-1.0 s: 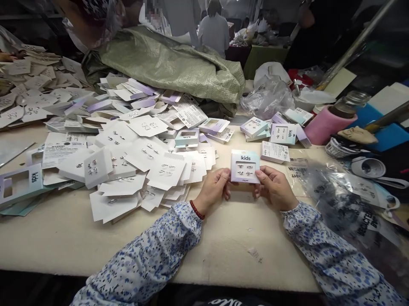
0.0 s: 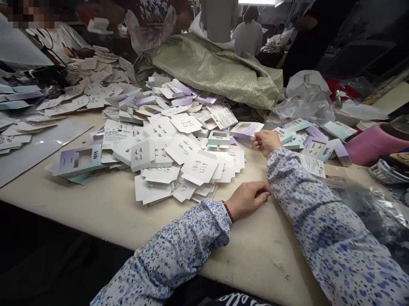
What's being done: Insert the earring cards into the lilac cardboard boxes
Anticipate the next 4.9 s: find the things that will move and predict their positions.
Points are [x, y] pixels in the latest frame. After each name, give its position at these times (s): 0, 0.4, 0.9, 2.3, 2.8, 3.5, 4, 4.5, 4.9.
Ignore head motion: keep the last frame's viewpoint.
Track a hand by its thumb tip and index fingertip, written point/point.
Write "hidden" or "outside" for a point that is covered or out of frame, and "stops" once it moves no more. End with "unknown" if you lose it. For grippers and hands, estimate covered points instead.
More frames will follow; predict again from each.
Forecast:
lilac and teal kids box: [247, 129] [266, 176] [273, 181] [266, 169] stops
white earring card: [200, 167] [200, 167] [220, 144] [285, 198] [272, 179] [270, 183] [271, 185] [276, 190] [275, 189]
left hand: [268, 195]/[271, 198] [260, 196]/[264, 190] [219, 159]/[218, 162] [273, 183]/[271, 184] [261, 175]/[260, 177] [275, 183]/[262, 190] [273, 182]/[261, 193] [277, 187]/[263, 198] [279, 194]/[269, 198]
right hand: [252, 132]/[258, 135] [285, 189]/[282, 203] [287, 187]/[277, 194] [307, 182]/[311, 174] [280, 186]/[278, 181] [283, 190]/[281, 194] [279, 190]/[281, 198] [285, 187]/[289, 204] [289, 186]/[286, 203]

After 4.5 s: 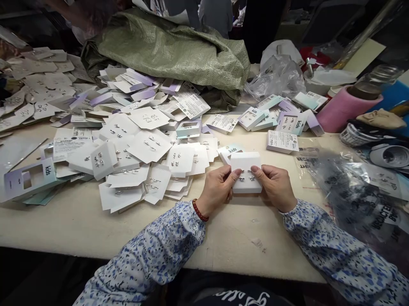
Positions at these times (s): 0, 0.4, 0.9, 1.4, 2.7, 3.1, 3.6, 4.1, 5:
lilac and teal kids box: [226, 154] [226, 154] [226, 154] [226, 154] [239, 160] [246, 163] [254, 163] [238, 161] [228, 164]
white earring card: [246, 173] [246, 172] [249, 173] [250, 176] [281, 147] [290, 186] [267, 169] [242, 155] hidden
left hand: [244, 169]/[235, 183] [247, 175]/[241, 181] [251, 190]/[246, 155] [250, 189]/[245, 162] [241, 178]/[244, 166] [237, 162]/[241, 158] [240, 168]/[250, 163] [232, 154]/[237, 156] [226, 152]/[231, 152]
right hand: [251, 167]/[260, 184] [256, 166]/[258, 183] [257, 168]/[256, 181] [257, 166]/[257, 181] [276, 160]/[282, 137] [298, 204]/[275, 172] [253, 176]/[271, 170] [228, 135]/[251, 139] [222, 151]/[240, 138]

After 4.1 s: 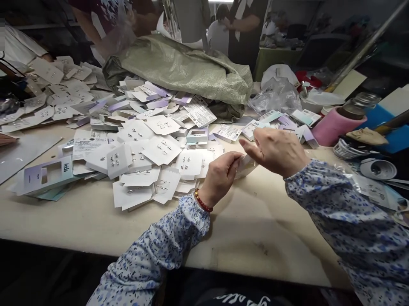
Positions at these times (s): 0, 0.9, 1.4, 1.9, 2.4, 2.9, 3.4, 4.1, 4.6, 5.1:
lilac and teal kids box: [246, 165] [238, 167] [244, 169] [245, 166] [244, 165] [244, 167] [245, 169] [245, 171] stops
left hand: [239, 160]/[244, 161] [234, 158]/[238, 158] [235, 159]/[240, 159] [236, 159]/[233, 156] [237, 159]/[238, 160] [237, 162]/[237, 161] [239, 161]/[233, 157] [241, 161]/[241, 159] [239, 164]/[242, 165] [237, 164]/[238, 165]
right hand: [238, 143]/[255, 147] [231, 156]/[245, 146] [245, 159]/[246, 162] [249, 161]/[249, 158] [257, 162]/[258, 156] [257, 161]/[259, 156] [256, 150]/[252, 169] [251, 164]/[241, 159] [257, 170]/[245, 163] [257, 170]/[245, 163]

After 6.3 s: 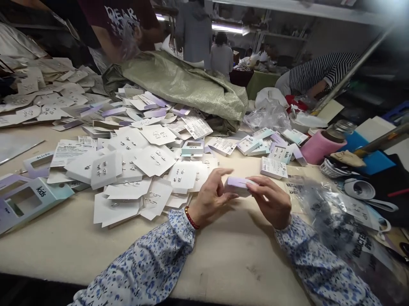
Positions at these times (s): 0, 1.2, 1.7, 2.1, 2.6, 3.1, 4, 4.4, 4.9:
lilac and teal kids box: [238, 185] [273, 139] stops
white earring card: [210, 164] [224, 156] [241, 181] [242, 184] [240, 182] [238, 188] [241, 190] [242, 187] [259, 180]
left hand: [235, 190]/[235, 178] [234, 192]/[234, 195] [231, 180]/[228, 180] [236, 186]/[229, 188] [234, 185]/[229, 192] [236, 186]/[224, 195] [241, 209]/[237, 172] [240, 195]/[235, 175] [240, 188]/[239, 162]
right hand: [250, 191]/[245, 188] [233, 158]/[236, 164] [258, 185]/[253, 185] [258, 188]/[252, 179] [249, 184]/[247, 189] [244, 187]/[248, 196] [249, 187]/[250, 195] [236, 197]/[245, 177] [252, 188]/[259, 169]

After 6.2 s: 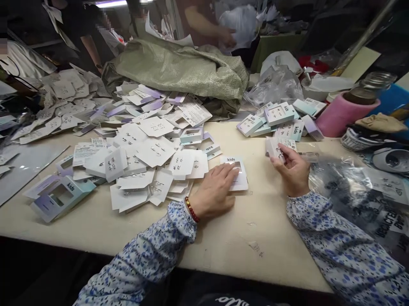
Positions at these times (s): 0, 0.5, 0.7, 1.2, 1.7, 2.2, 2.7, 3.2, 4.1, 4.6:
white earring card: [275, 150] [253, 179] [256, 174] [255, 174] [256, 168] hidden hidden hidden hidden hidden
lilac and teal kids box: [235, 173] [235, 159] [238, 159] [237, 161] [245, 163] [237, 162] [235, 160] [234, 161] [235, 165] [234, 166]
left hand: [234, 195]/[241, 171] [229, 160]/[235, 158] [231, 164]/[238, 162] [233, 167]/[241, 165] [234, 165]/[240, 165] [232, 162]/[234, 162] [230, 158]/[222, 154] [230, 160]/[232, 159] [234, 160]/[234, 154] [234, 160]/[235, 159]
right hand: [270, 157]/[276, 144] [257, 190]/[250, 166] [251, 180]/[254, 162] [246, 175]/[257, 163] [244, 171]/[250, 154] [235, 161]/[239, 160] [250, 157]/[256, 154] [248, 157]/[251, 155] [242, 161]/[236, 158] [244, 158]/[237, 157]

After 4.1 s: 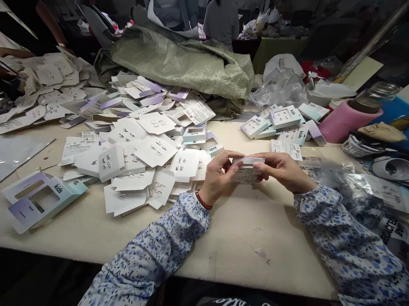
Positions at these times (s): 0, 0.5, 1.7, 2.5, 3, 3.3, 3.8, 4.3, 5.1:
lilac and teal kids box: [248, 170] [247, 171] [247, 170] [248, 173] [245, 173] [246, 172] [298, 135] [311, 159] [311, 159]
white earring card: [185, 163] [185, 163] [185, 163] [185, 163] [185, 163] [185, 163] [185, 163] [185, 163] [248, 162]
left hand: [244, 163]/[244, 157] [243, 163]/[244, 162] [243, 162]/[243, 160] [243, 166]/[243, 165] [240, 167]/[244, 164] [241, 172]/[241, 157] [242, 177]/[248, 173] [250, 189]/[240, 194] [235, 165]/[235, 159]
right hand: [253, 165]/[244, 161] [255, 162]/[245, 160] [257, 159]/[247, 160] [257, 168]/[248, 164] [255, 171]/[244, 160] [256, 174]/[248, 163] [294, 147]/[303, 131] [213, 144]/[220, 145] [258, 167]/[261, 168]

